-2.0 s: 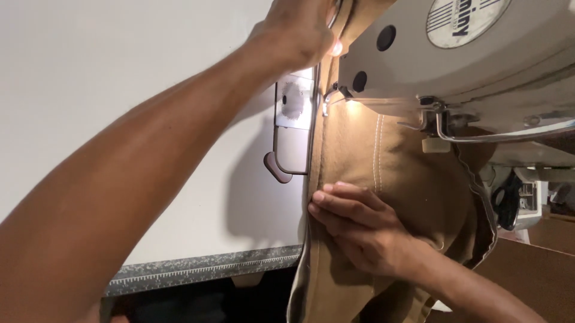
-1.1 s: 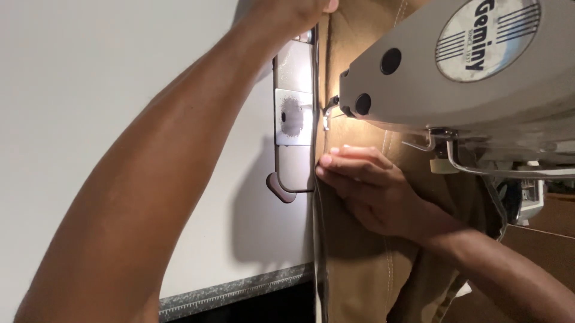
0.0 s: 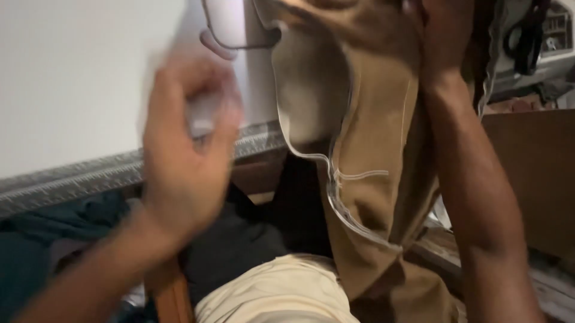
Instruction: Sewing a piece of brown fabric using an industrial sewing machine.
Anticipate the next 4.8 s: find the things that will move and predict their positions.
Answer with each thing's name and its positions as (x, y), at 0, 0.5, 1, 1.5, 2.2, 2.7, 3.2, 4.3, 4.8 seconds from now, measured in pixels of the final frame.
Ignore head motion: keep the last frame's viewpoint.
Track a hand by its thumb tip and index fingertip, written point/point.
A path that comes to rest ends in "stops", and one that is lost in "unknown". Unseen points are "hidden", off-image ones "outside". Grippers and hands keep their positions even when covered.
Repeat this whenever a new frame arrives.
brown fabric garment: (373, 117) (383, 138) (388, 145) (366, 144) (339, 104) (321, 81) (329, 80) (350, 48) (375, 41)
left hand: (239, 104)/(227, 83) (297, 208)/(309, 192) (363, 233)/(368, 230) (328, 250)/(334, 244) (343, 244)/(332, 247) (343, 256)/(338, 237) (337, 250)/(333, 238) (282, 225)/(275, 207) outside
right hand: (412, 21)/(419, 13) (333, 267)/(337, 235) (350, 322)/(343, 300) outside/(322, 292) (302, 92)/(311, 52) (252, 116)/(253, 96) (243, 117)/(234, 87) (303, 118)/(267, 89) (313, 127)/(279, 93)

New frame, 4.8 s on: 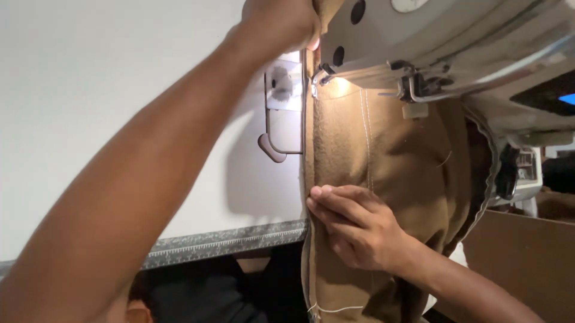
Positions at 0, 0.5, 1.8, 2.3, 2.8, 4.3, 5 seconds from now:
brown fabric garment: (386, 170) (384, 153) (384, 131) (394, 146) (369, 192) (393, 202) (383, 208)
left hand: (325, 41)/(321, 30) (329, 48)/(336, 27) outside outside unknown
right hand: (335, 229)/(313, 201) (330, 220)/(312, 192) (343, 179)/(315, 150) (350, 157)/(322, 127) (321, 139)/(303, 113) (334, 295)/(340, 273) (342, 307)/(340, 284)

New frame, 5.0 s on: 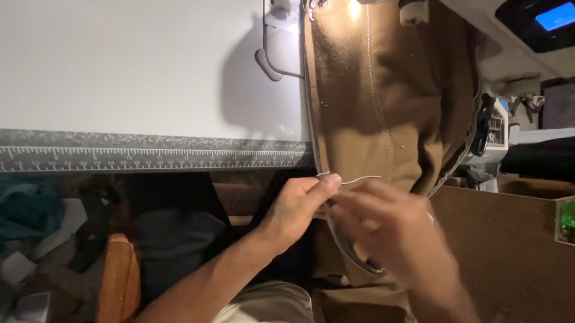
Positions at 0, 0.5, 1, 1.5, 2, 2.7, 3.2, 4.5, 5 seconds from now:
brown fabric garment: (386, 117) (385, 86) (401, 84) (406, 76) (423, 80) (429, 81) (429, 66) (425, 76) (426, 103)
left hand: (331, 178)/(343, 200) (351, 189)/(351, 189) (340, 182)/(340, 190) (336, 174)/(317, 195) (333, 168)/(319, 176) outside outside outside outside
right hand: (338, 208)/(338, 185) (320, 123)/(330, 108) (317, 112)/(320, 91) (334, 103)/(332, 84) (352, 118)/(348, 82) (355, 119)/(356, 83) (352, 114)/(353, 77) (360, 92)/(346, 53) (362, 81)/(347, 43)

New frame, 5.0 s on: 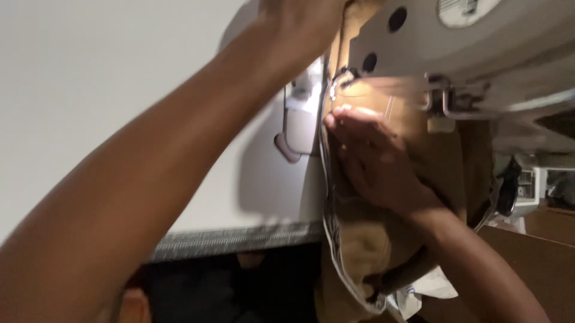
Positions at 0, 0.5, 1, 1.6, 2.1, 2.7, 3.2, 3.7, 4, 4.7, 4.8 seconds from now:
brown fabric garment: (404, 170) (390, 190) (383, 153) (384, 163) (397, 169) (410, 168) (416, 163) (410, 165) (409, 162) (411, 153) (410, 155)
left hand: (336, 9)/(330, 12) (341, 264)/(322, 215) (385, 260)/(382, 256) (369, 235)/(350, 189) (326, 272)/(334, 259) (332, 234)/(333, 212) (322, 234)/(328, 216) (334, 50)/(328, 41) (341, 56)/(344, 44) (355, 29)/(358, 27) (355, 26)/(356, 15)
right hand: (345, 147)/(328, 118) (394, 165)/(413, 132) (398, 167)/(407, 138) (376, 199)/(373, 172) (323, 218)/(326, 183) (352, 202)/(336, 177) (351, 203)/(348, 185) (349, 215)/(338, 190) (348, 215)/(339, 190) (350, 208)/(339, 179) (348, 203)/(337, 173)

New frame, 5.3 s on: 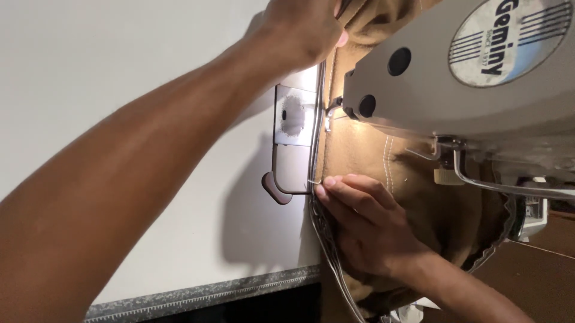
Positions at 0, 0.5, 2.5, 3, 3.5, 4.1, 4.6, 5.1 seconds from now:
brown fabric garment: (409, 193) (405, 205) (410, 218) (413, 213) (414, 215) (381, 229) (392, 230) (394, 251)
left hand: (350, 37)/(332, 24) (342, 21)/(329, 25) (304, 93)/(299, 100) unknown
right hand: (345, 221)/(321, 189) (344, 206)/(318, 171) (338, 179)/(328, 157) (337, 177)/(320, 156) (332, 182)/(317, 164) unknown

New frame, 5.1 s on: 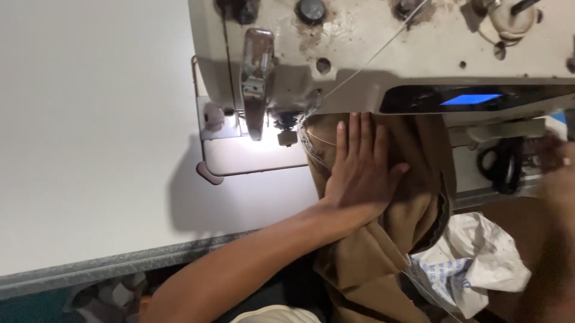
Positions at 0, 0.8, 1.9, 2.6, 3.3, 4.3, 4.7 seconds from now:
brown fabric garment: (391, 197) (373, 216) (356, 192) (350, 195) outside outside outside
black-handled scissors: (505, 161) outside (535, 288) hidden hidden hidden outside
left hand: (406, 164)/(379, 120) (413, 201)/(407, 130) (389, 286)/(391, 254) outside outside outside outside
right hand: (514, 157)/(543, 146) outside (500, 271)/(491, 288) (462, 209)/(470, 203) outside outside outside

